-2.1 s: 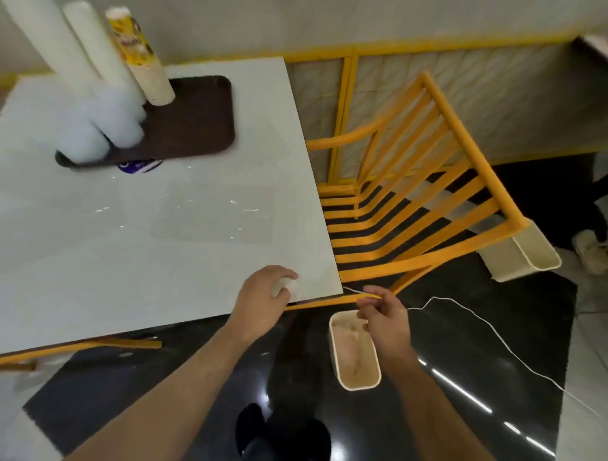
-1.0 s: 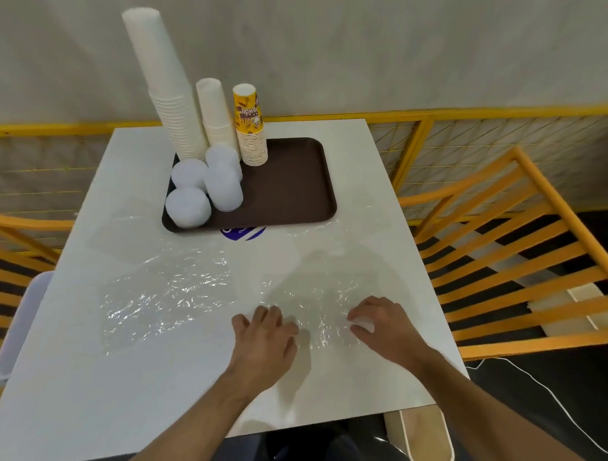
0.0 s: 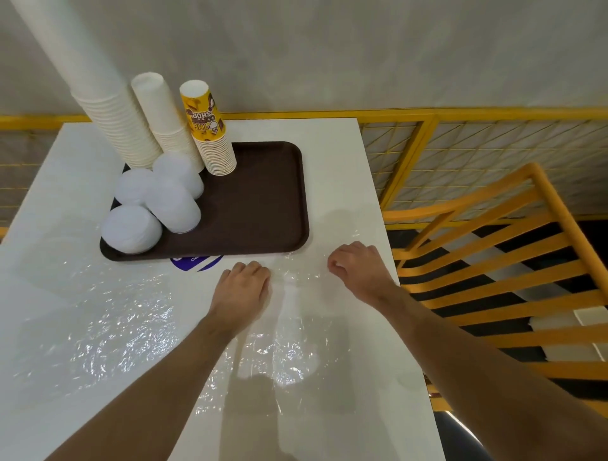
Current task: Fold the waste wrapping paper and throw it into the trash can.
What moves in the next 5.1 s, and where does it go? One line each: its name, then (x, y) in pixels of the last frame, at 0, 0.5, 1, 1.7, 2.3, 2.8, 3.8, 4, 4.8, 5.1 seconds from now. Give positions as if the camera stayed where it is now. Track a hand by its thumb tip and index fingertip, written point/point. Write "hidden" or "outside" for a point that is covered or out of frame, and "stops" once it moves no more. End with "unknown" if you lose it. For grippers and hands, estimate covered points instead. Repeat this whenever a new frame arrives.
clear plastic wrapping sheet: (280, 363) (280, 363) (280, 363) (267, 370) (271, 367) (274, 368) (266, 370) (266, 370) (274, 366) (282, 364)
clear plastic wrapping sheet: (302, 264) (265, 371) (262, 382) (259, 379) (261, 380) (265, 379) (255, 382) (256, 382) (266, 379) (274, 376)
left hand: (264, 280)/(262, 284) (208, 363)/(220, 356) (209, 394)/(212, 388) (220, 413)/(228, 373) (223, 353)/(228, 320) (229, 341)/(224, 323) (200, 382)/(213, 340) (202, 377)/(213, 338) (199, 381)/(214, 332) (212, 378)/(227, 330)
right hand: (334, 261)/(331, 262) (307, 346)/(304, 345) (304, 399)/(301, 403) (292, 412)/(294, 401) (304, 379)/(302, 349) (303, 382)/(300, 352) (316, 364)/(314, 340) (330, 370)/(323, 347) (338, 353)/(326, 331) (332, 360)/(324, 338)

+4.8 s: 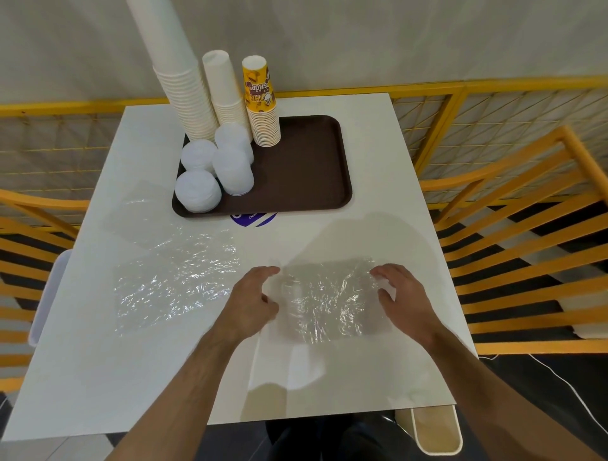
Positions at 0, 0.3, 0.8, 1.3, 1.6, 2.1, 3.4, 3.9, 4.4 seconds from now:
clear plastic wrapping sheet: (331, 300) (337, 300) (351, 294) (353, 293) (351, 295) (358, 294) (360, 289) (360, 292) (347, 280)
clear plastic wrapping sheet: (331, 300) (337, 300) (351, 294) (353, 292) (352, 294) (358, 294) (361, 289) (360, 292) (347, 280)
left hand: (271, 307)/(280, 269) (283, 303)/(292, 266) (373, 287)/(365, 256) (369, 277)/(372, 246) (326, 297)/(308, 279) (336, 295)/(316, 282) (336, 320)/(330, 307) (346, 285)/(335, 284) (330, 271)/(314, 247)
right hand: (385, 292)/(373, 273) (378, 300)/(371, 282) (371, 296)/(369, 283) (376, 286)/(370, 273) (376, 289)/(380, 264) (376, 285)/(384, 263) (377, 283)/(384, 261) (376, 287)/(384, 264) (358, 270)/(348, 270)

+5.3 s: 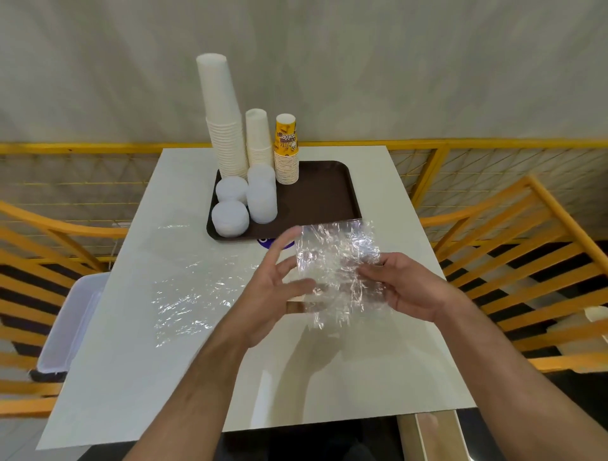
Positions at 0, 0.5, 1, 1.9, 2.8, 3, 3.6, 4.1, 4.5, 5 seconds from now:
clear plastic wrapping sheet: (338, 272) (327, 271) (330, 264) (336, 261) (335, 259) (335, 262) (334, 264) (323, 254) (321, 257) (321, 261)
clear plastic wrapping sheet: (338, 272) (327, 271) (330, 264) (336, 261) (335, 259) (335, 262) (334, 264) (323, 254) (321, 257) (321, 261)
left hand: (317, 285)/(305, 232) (311, 277)/(310, 253) (318, 268)/(318, 251) (329, 263)/(326, 248) (329, 269)/(328, 251) (328, 271)/(327, 249) (329, 259)/(326, 246) (318, 244)/(318, 246) (324, 255)/(324, 248) (323, 262)/(324, 256)
right hand: (360, 269)/(347, 269) (348, 263)/(335, 258) (355, 268)/(343, 254) (366, 251)/(366, 249) (362, 240)/(361, 230) (366, 230)/(357, 236) (357, 233)/(353, 238) (343, 243)/(340, 248) (340, 245)/(340, 238) (340, 258)/(332, 250)

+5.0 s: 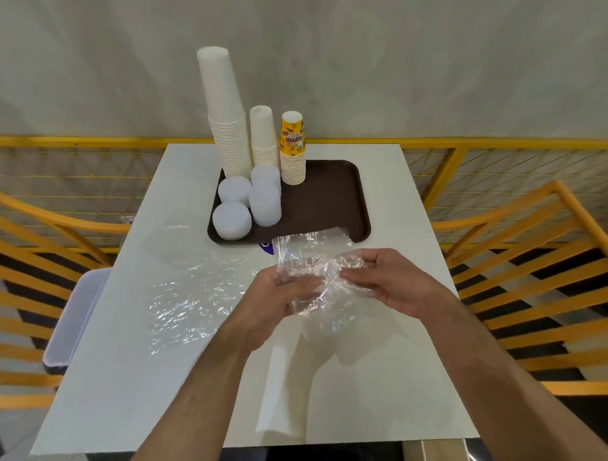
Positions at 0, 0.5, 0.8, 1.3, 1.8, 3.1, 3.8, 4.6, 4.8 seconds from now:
clear plastic wrapping sheet: (322, 277) (329, 278) (333, 252) (331, 274) (329, 277) outside outside outside hidden
clear plastic wrapping sheet: (322, 277) (329, 278) (333, 252) (331, 274) (329, 277) outside outside outside hidden
left hand: (322, 283)/(324, 275) (301, 277)/(312, 263) (288, 258)/(309, 249) (294, 255)/(310, 254) (298, 306)/(308, 272) (530, 452)/(530, 422) (495, 424)/(496, 414) (438, 441)/(458, 434) (350, 420)/(365, 406)
right hand: (342, 277)/(334, 265) (348, 266)/(338, 254) (357, 247)/(351, 243) (352, 250)/(350, 249) (359, 234)/(329, 213) outside outside outside/(509, 446) (434, 411)/(429, 403)

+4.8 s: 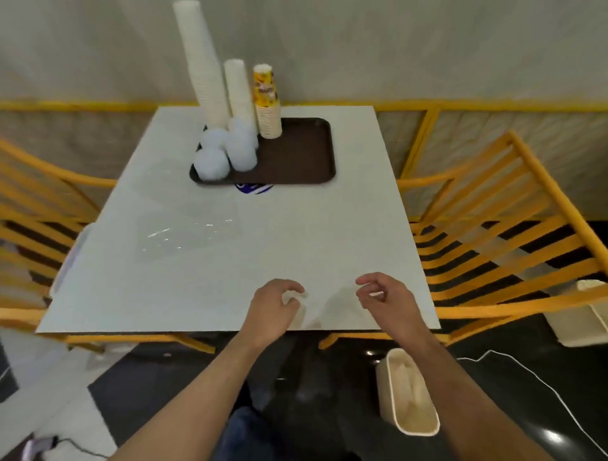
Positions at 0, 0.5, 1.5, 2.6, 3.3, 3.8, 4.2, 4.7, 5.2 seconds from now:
clear plastic wrapping sheet: (188, 233) (194, 234) (239, 257) (243, 262) (243, 262) (246, 258) (245, 257) (243, 257) (239, 257)
clear plastic wrapping sheet: (159, 178) (159, 178) (159, 178) (176, 201) (221, 237) (224, 242) (225, 241) (223, 239) (218, 239)
left hand: (292, 300)/(305, 291) (171, 267)/(177, 256) (184, 250)/(194, 241) (165, 216)/(181, 206) (209, 265)/(217, 254) (208, 262)/(222, 246) (209, 238)/(214, 218) (208, 230)/(206, 224) (183, 244)/(182, 227)
right hand: (361, 291)/(356, 283) (228, 244)/(222, 234) (248, 247)/(253, 244) (230, 217)/(226, 219) (278, 261)/(271, 260) (261, 256)/(259, 240) (259, 253)/(258, 234) stops

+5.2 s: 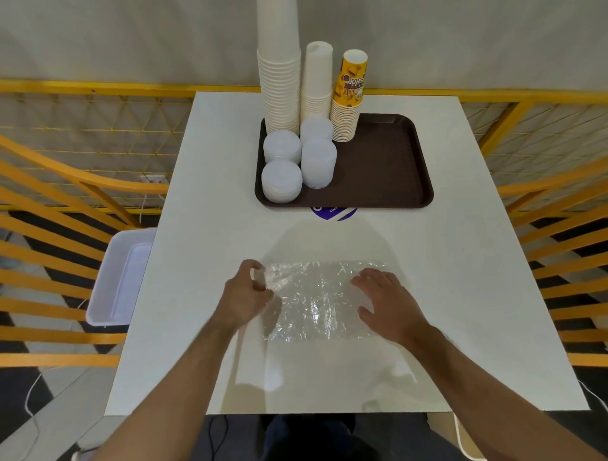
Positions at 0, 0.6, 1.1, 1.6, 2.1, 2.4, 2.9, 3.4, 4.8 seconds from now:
clear plastic wrapping sheet: (323, 300) (322, 302) (316, 303) (344, 300) (346, 295) (346, 296) (348, 296) (350, 294) (328, 245)
clear plastic wrapping sheet: (323, 300) (321, 303) (315, 303) (347, 301) (354, 295) (356, 295) (358, 295) (360, 294) (316, 253)
left hand: (268, 295)/(263, 272) (260, 298)/(271, 282) (263, 302)/(269, 270) (314, 290)/(318, 251) (376, 290)/(377, 268) (370, 279)/(375, 255) (320, 296)/(311, 296) (325, 287)/(325, 288) (275, 245)/(292, 230)
right hand: (360, 307)/(353, 277) (372, 300)/(362, 279) (357, 308)/(348, 286) (378, 294)/(370, 272) (394, 291)/(381, 271) (392, 293)/(382, 272) (392, 293)/(382, 270) (391, 295)/(382, 272) (342, 251)/(322, 238)

